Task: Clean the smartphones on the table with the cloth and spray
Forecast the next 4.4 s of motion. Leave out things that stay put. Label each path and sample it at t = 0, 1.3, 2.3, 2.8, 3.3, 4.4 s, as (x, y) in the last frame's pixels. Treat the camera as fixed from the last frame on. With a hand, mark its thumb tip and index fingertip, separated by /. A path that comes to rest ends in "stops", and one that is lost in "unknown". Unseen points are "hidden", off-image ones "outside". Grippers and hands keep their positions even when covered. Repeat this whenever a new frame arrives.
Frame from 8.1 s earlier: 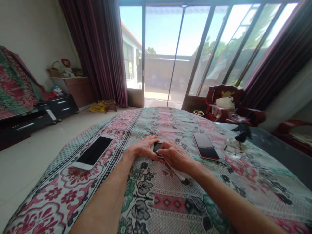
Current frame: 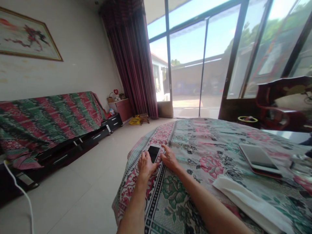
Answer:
white smartphone: (153, 154) (206, 171) (220, 179) (215, 179) stops
white cleaning cloth: (253, 207) (248, 206) (230, 171) (221, 179) (219, 179) (215, 186)
left hand: (156, 163)/(148, 152) (207, 182)/(199, 166) (228, 197)/(211, 170) (204, 167)/(207, 169) stops
right hand: (163, 154)/(160, 145) (225, 179)/(221, 175) (241, 177)/(231, 173) (230, 187)/(220, 180) (221, 179)/(216, 181) (218, 187)/(216, 191)

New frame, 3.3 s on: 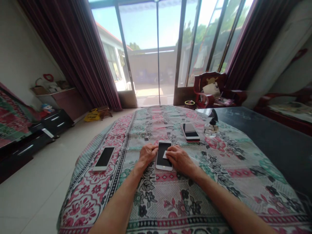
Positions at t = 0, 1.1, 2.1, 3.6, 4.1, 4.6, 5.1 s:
white cleaning cloth: (166, 155) (164, 162) (162, 155) (161, 156) (161, 149) (162, 145) (187, 162)
right hand: (167, 155)/(164, 157) (165, 162)/(164, 165) (165, 156)/(160, 157) (163, 158)/(161, 161) (163, 151)/(160, 154) (164, 146)/(161, 148) (163, 162)/(159, 165)

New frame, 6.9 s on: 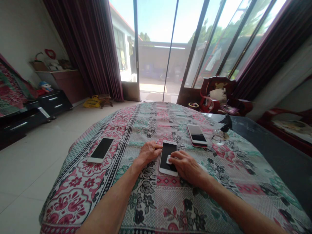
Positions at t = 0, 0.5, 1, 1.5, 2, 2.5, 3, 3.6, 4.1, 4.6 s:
white cleaning cloth: (169, 160) (169, 159) (173, 146) (174, 169) (176, 145) (176, 165) (173, 170) (167, 169) (195, 172) (179, 170)
right hand: (174, 163)/(168, 164) (174, 162)/(169, 163) (177, 148)/(172, 148) (179, 174)/(173, 177) (178, 145)/(173, 145) (181, 169)/(174, 170) (179, 173)/(173, 176) (171, 171)/(171, 177) (166, 173)/(162, 176) (182, 170)/(182, 178)

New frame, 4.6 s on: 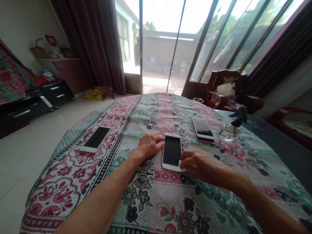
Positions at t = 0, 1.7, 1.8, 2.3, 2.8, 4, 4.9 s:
white smartphone: (172, 152) (168, 144) stops
white cleaning cloth: (181, 166) (193, 180) (195, 181) (196, 167) (203, 183) (207, 180) (188, 153)
right hand: (185, 165)/(185, 174) (173, 156)/(166, 156) (173, 159)/(167, 160) (164, 161)/(158, 163) (176, 163)/(171, 167) (181, 156)/(176, 159) (178, 134)/(173, 136)

